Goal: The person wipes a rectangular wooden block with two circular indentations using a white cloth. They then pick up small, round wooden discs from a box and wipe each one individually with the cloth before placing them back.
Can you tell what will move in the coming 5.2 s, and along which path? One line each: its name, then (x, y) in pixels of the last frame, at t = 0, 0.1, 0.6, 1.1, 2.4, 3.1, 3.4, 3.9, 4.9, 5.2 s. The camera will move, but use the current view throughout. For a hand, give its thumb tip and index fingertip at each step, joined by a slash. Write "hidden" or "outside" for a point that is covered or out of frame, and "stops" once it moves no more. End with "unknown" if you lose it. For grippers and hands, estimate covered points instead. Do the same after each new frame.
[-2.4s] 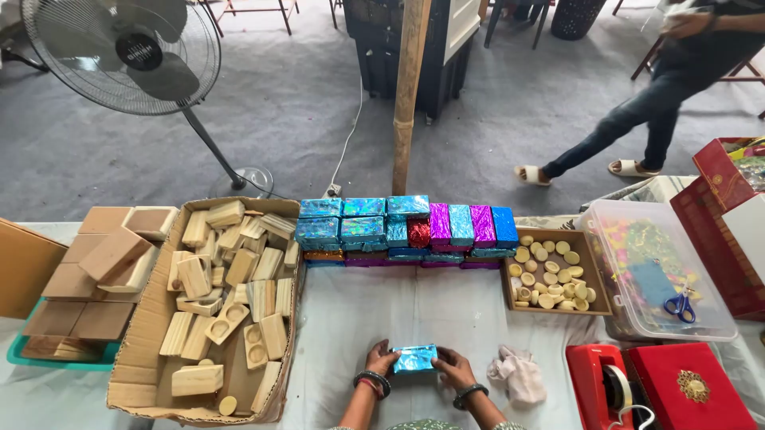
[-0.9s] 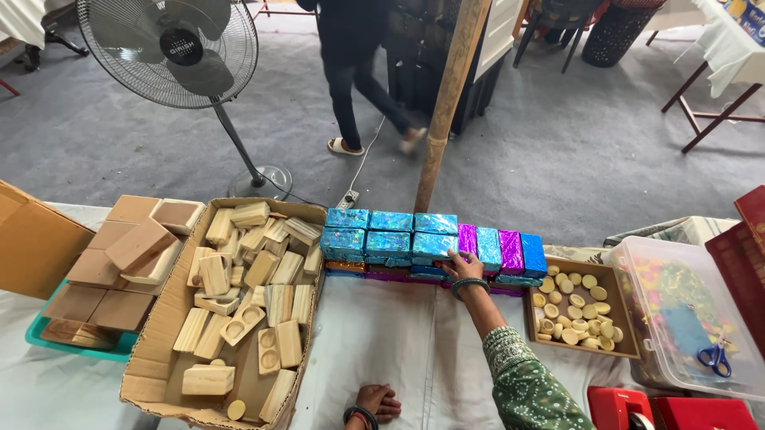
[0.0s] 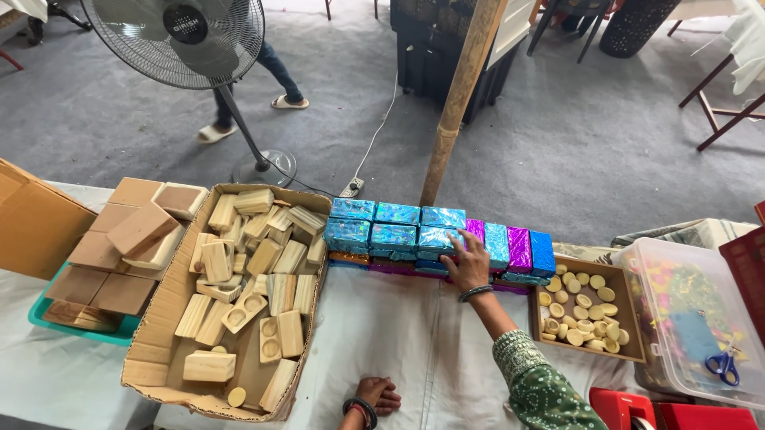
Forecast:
white cloth: (521, 412) (521, 412) (521, 412) (521, 412) (516, 398) (465, 347) (482, 344) (472, 365) (476, 380) (482, 380)
wooden block with two indentations and swivel lid: (216, 262) (216, 262) (216, 262) (216, 262) (216, 262) (216, 262) (216, 262) (216, 262) (200, 265) (194, 264)
left hand: (390, 375)/(394, 386) (391, 374)/(395, 386) (390, 374)/(395, 386) (390, 374)/(395, 387) (385, 379)/(389, 388) outside outside (250, 396)/(244, 385) (226, 270)/(176, 262) (226, 268)/(169, 264)
right hand: (441, 257)/(448, 232) (437, 257)/(435, 235) (429, 257)/(428, 234) (435, 239)/(442, 217) (512, 419)/(523, 394) (458, 374)/(466, 346) (483, 366)/(485, 348) (464, 396)/(475, 369) (470, 383)/(480, 371) (485, 379)/(492, 369)

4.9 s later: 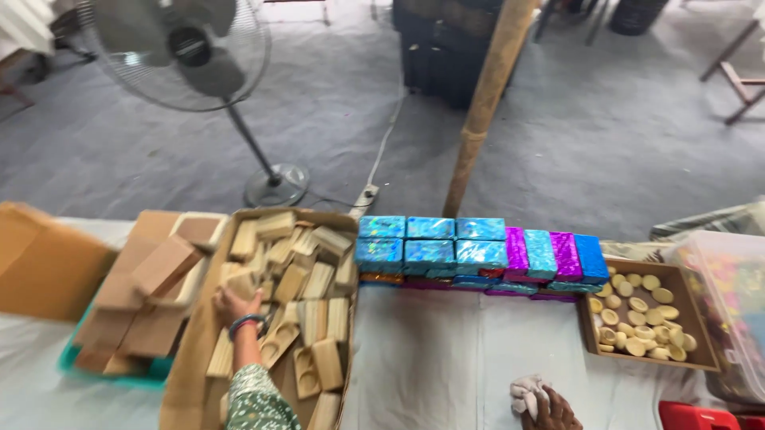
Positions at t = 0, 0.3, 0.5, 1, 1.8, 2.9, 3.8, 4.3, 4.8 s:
white cloth: (527, 394) (530, 387) (537, 395) (540, 396) (558, 408) (527, 412) (545, 407) outside (547, 422)
wooden block with two indentations and swivel lid: (240, 284) (234, 283) (249, 274) (305, 274) (522, 422) (512, 405) (530, 416) (516, 416) (535, 412)
left hand: (264, 287)/(216, 282) (264, 285)/(209, 284) (264, 289)/(231, 280) (322, 281)/(291, 269) outside/(495, 377) (498, 420)/(486, 379) (521, 429)/(503, 395) (467, 368)/(455, 357) (522, 385)/(468, 337)
right hand: (526, 401)/(536, 387) (538, 394)/(546, 383) (543, 393)/(549, 383) (535, 401)/(547, 386) (561, 419)/(565, 401) (528, 429)/(528, 405) outside/(531, 378) outside/(540, 399) outside/(544, 396)

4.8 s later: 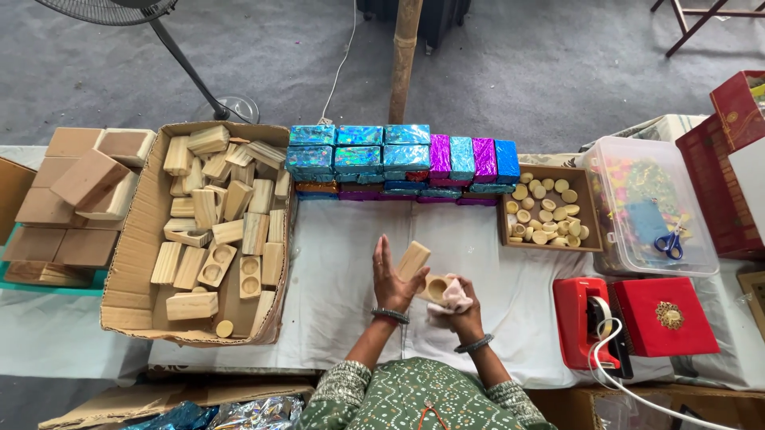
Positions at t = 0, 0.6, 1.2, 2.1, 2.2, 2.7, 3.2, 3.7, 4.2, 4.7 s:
white cloth: (452, 299) (462, 295) (447, 272) (429, 285) (421, 289) (411, 292) (412, 296) (436, 263) (414, 285) (450, 261)
wooden block with two indentations and swivel lid: (428, 281) (434, 268) (404, 270) (409, 260) (408, 253) (402, 277) (408, 256) (411, 246) (402, 275) (403, 256)
left hand: (429, 269)/(382, 236) (391, 271)/(400, 261) (390, 252)/(399, 239) (420, 269)/(416, 261) (417, 262)/(413, 265) (403, 245)/(410, 265) (412, 247)/(411, 261) (423, 260)/(413, 236) (414, 239)/(408, 263) (399, 233)/(406, 239)
right hand: (431, 307)/(449, 277) (445, 293)/(464, 270) (437, 280)/(454, 264) (422, 283)/(416, 278) (417, 291)/(412, 284) (424, 294)/(409, 279) (424, 288)/(409, 274) (423, 282)/(416, 273) (420, 278)/(405, 270) (450, 267)/(443, 260)

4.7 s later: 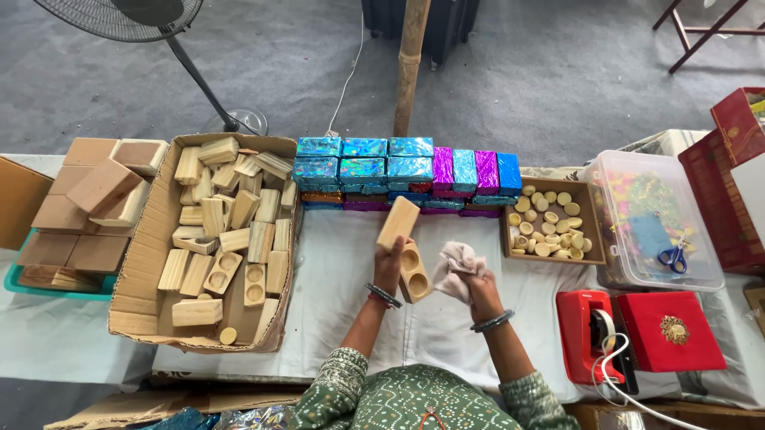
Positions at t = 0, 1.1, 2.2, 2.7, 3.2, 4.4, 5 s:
white cloth: (455, 269) (440, 284) (424, 301) (435, 287) (434, 275) (419, 289) (437, 255)
wooden block with two indentations and swivel lid: (409, 263) (402, 265) (424, 259) (403, 272) (407, 271) (404, 255) (429, 279)
left hand: (406, 240)/(413, 246) (395, 243)/(404, 249) (430, 264)/(424, 255) (376, 241)/(400, 247) (380, 242)/(399, 243) (387, 255)/(403, 251) (409, 258)/(420, 243)
right hand: (455, 276)/(449, 268) (439, 286)/(436, 278) (419, 306)/(413, 304) (437, 289)/(438, 273) (434, 283)/(428, 268) (431, 307)/(421, 291) (440, 275)/(430, 263)

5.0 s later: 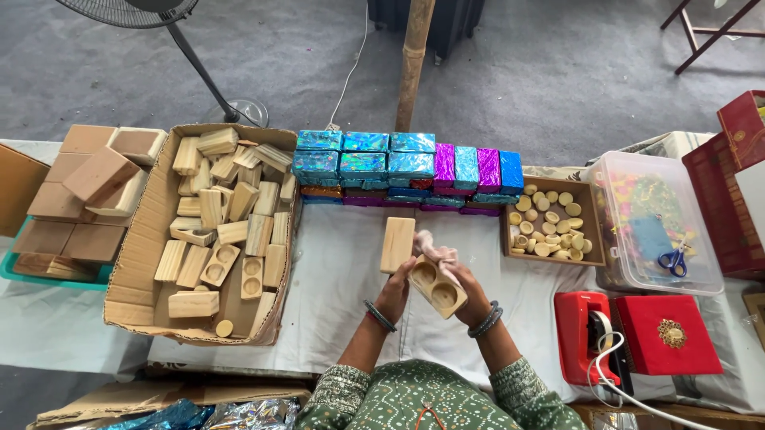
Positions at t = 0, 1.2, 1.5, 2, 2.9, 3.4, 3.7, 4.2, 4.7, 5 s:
white cloth: (438, 254) (444, 275) (433, 297) (447, 293) (443, 291) (441, 289) (418, 307) (437, 300) (426, 303) (408, 308)
wooden block with two indentations and swivel lid: (428, 278) (410, 291) (411, 302) (409, 284) (412, 259) (410, 259) (412, 250) (400, 262) (399, 257) (410, 254)
left hand: (409, 257)/(420, 242) (396, 258)/(412, 247) (410, 255)/(413, 241) (394, 246)/(402, 238) (427, 259)/(422, 231) (420, 268)/(407, 231) (422, 249)/(416, 220) (398, 243)/(409, 247) (397, 249)/(405, 245) (425, 245)/(423, 243)
right hand: (439, 276)/(430, 262) (454, 269)/(441, 265) (422, 286)/(414, 287) (445, 294)/(442, 284) (416, 303)/(410, 286) (445, 274)/(425, 273) (413, 301)/(406, 286) (436, 291)/(427, 285) (418, 297)/(411, 287) (415, 313)/(401, 304)

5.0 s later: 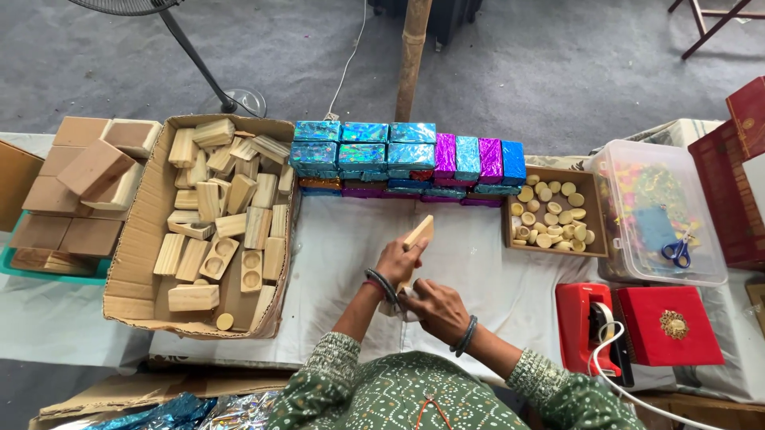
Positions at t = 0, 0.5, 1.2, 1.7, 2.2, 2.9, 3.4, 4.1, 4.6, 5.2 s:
white cloth: (408, 301) (435, 297) (418, 301) (443, 286) (435, 273) (470, 279) (488, 256) (461, 285) (473, 263) (429, 308)
wooden block with two indentations and swivel lid: (410, 247) (404, 242) (395, 252) (419, 291) (414, 289) (433, 256) (443, 272) (416, 255) (426, 269) (408, 250)
left hand: (425, 238)/(423, 236) (405, 236)/(412, 234) (347, 236)/(370, 232) (402, 238)/(422, 232) (392, 240)/(397, 223) (401, 247)/(410, 227) (415, 262)/(433, 268) (395, 256)/(411, 248) (411, 265)/(426, 253) (394, 254)/(395, 239)
right hand: (414, 306)/(400, 297) (435, 286)/(424, 285) (418, 307)/(418, 291) (442, 270)/(429, 263) (427, 272)/(418, 262) (447, 286)/(457, 268) (478, 271)/(475, 257) (450, 298)/(459, 270) (460, 261)/(466, 252) (431, 310)/(428, 295)

